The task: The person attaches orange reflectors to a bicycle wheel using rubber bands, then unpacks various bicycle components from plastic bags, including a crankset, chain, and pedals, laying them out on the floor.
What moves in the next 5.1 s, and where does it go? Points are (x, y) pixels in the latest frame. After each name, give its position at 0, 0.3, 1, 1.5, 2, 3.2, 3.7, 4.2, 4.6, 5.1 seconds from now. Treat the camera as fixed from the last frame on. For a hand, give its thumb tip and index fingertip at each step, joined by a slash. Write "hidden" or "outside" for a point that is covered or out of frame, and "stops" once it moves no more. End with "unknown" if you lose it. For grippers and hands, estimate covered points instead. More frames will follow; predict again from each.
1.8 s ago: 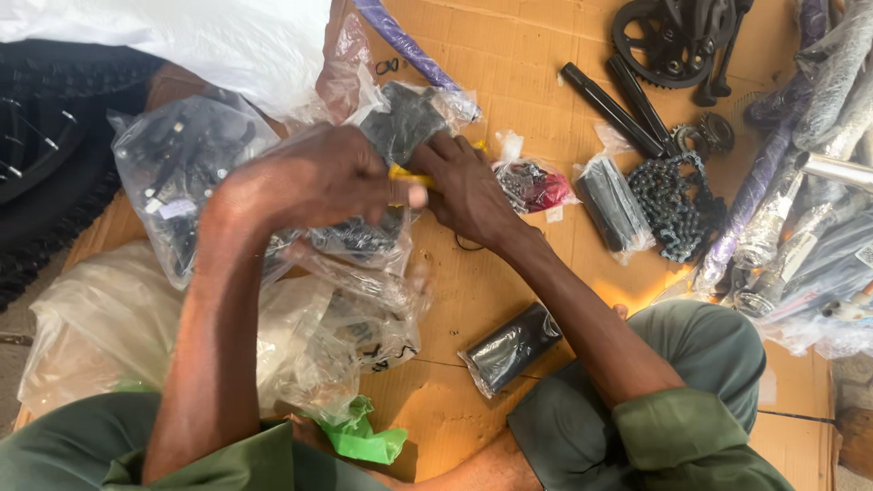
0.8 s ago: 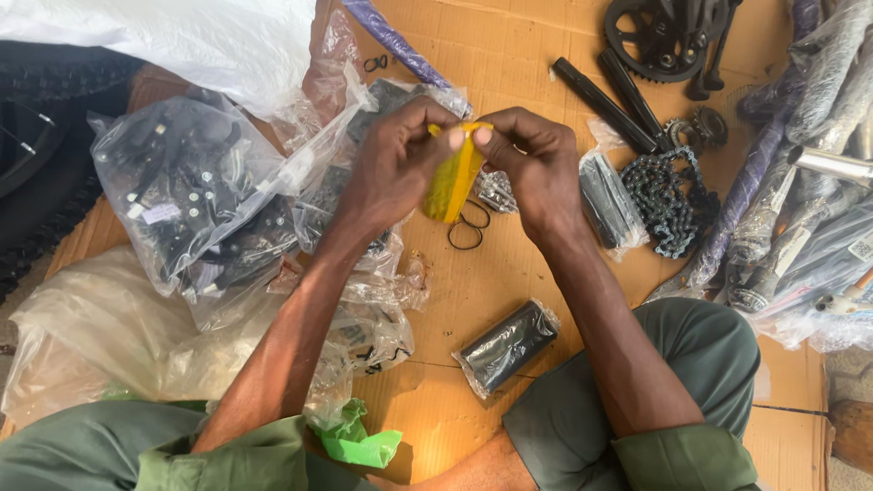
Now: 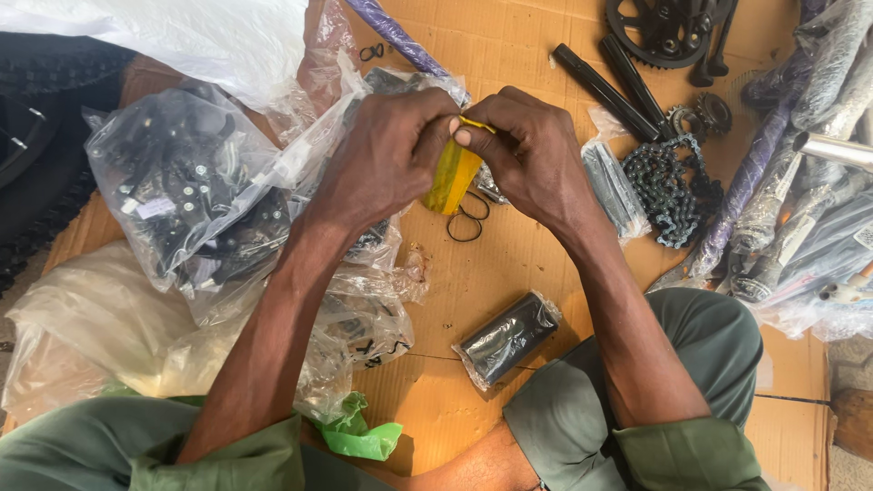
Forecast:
yellow plastic packet: (453, 173) (454, 185) (475, 162) (470, 140) (437, 139) (423, 150) (151, 30) (280, 86) (208, 271) (204, 248)
small yellow plastic scrap: hidden hidden (303, 134) (344, 140) stops
pair of short black metal axles: hidden hidden hidden hidden hidden (448, 222) (537, 226) (701, 109) (685, 105) (685, 105)
clear plastic pedal bag: (396, 87) (396, 87) (396, 87) (396, 87) (396, 87) (396, 87) (396, 87) (396, 87) (396, 87) (389, 106)
black bicycle pedal: (389, 89) (389, 89) (389, 89) (389, 89) (389, 89) (389, 89) (389, 89) (389, 89) (389, 89) (385, 109)
left hand: (447, 122)/(451, 135) (460, 129)/(448, 152) (283, 105)/(285, 96) (493, 170)/(479, 167) (456, 170)/(431, 163) (397, 43)/(395, 59) outside/(109, 24) outside/(171, 7) (246, 173)/(220, 173) (348, 162)/(332, 133)
right hand: (460, 137)/(462, 128) (487, 154)/(482, 151) (522, 134)/(513, 133) (525, 102)/(506, 102) (457, 155)/(471, 162) (444, 169)/(416, 185) (586, 207)/(545, 190) (718, 103)/(718, 105) (571, 92)/(571, 63) (417, 153)/(403, 136)

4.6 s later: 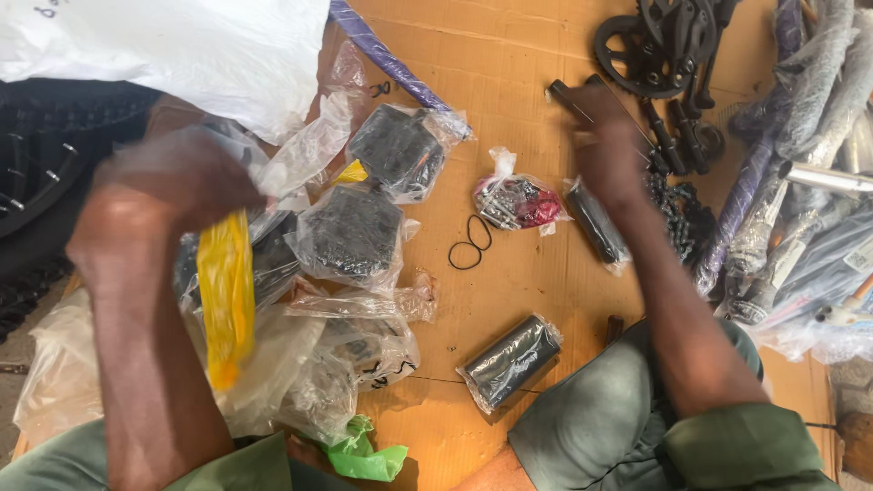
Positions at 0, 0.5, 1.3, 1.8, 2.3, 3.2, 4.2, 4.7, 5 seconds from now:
yellow plastic packet: (226, 293) (233, 264) stops
clear plastic pedal bag: (401, 150) (400, 139) (452, 220) (441, 183) (461, 196) (485, 201) (473, 147) (422, 141) (434, 176)
black bicycle pedal: (397, 150) (396, 142) (452, 224) (441, 191) (462, 205) (484, 205) (472, 155) (415, 168) (435, 185)
left hand: (259, 201)/(234, 201) (356, 190)/(341, 163) (440, 182)/(442, 183) (450, 159)/(447, 157) (463, 151)/(450, 163) (434, 132)/(440, 144) (413, 127)/(422, 130) (335, 142)/(367, 125) (373, 136)/(397, 140)
right hand: (566, 124)/(566, 98) (421, 181)/(408, 165) (490, 151)/(490, 154) (444, 181)/(443, 152) (462, 162)/(462, 162) (558, 149)/(548, 141) (483, 181)/(508, 120) (473, 163)/(473, 170) (480, 170)/(483, 135)

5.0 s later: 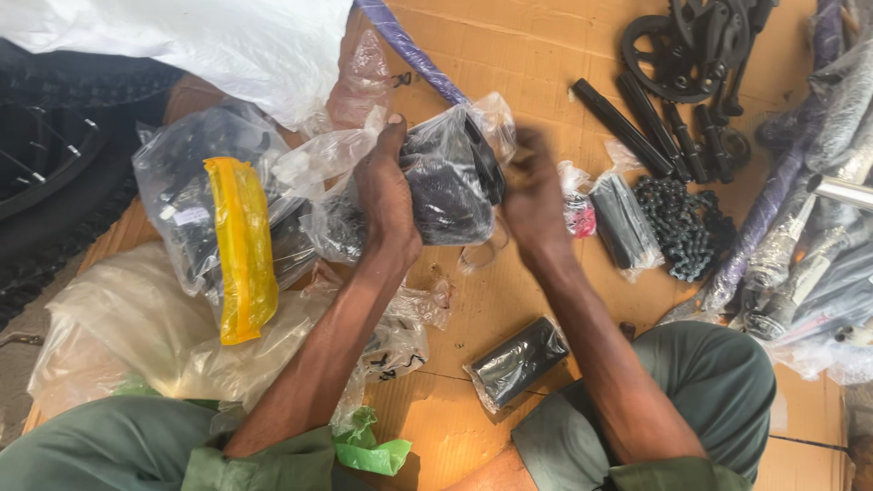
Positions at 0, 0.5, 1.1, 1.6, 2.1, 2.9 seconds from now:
clear plastic pedal bag: (450, 170) (460, 156) (376, 142) (261, 126) (249, 158) (215, 190)
black bicycle pedal: (452, 180) (469, 157) (569, 103) (609, 22) stops
black pedal in clear bag: (338, 225) (338, 225) (338, 225) (338, 225) (345, 220) (391, 223)
narrow clear plastic wrapper: (413, 303) (413, 303) (413, 303) (413, 303) (413, 303) (383, 336)
left hand: (391, 127)/(415, 132) (422, 114)/(436, 136) (275, 78)/(301, 92) (137, 52)/(154, 82) (307, 191)/(230, 127) (410, 215)/(414, 210)
right hand: (497, 168)/(502, 132) (472, 173)/(487, 144) (590, 104)/(580, 91) (568, 68)/(605, 10) (371, 277)/(357, 199) (406, 339)/(392, 299)

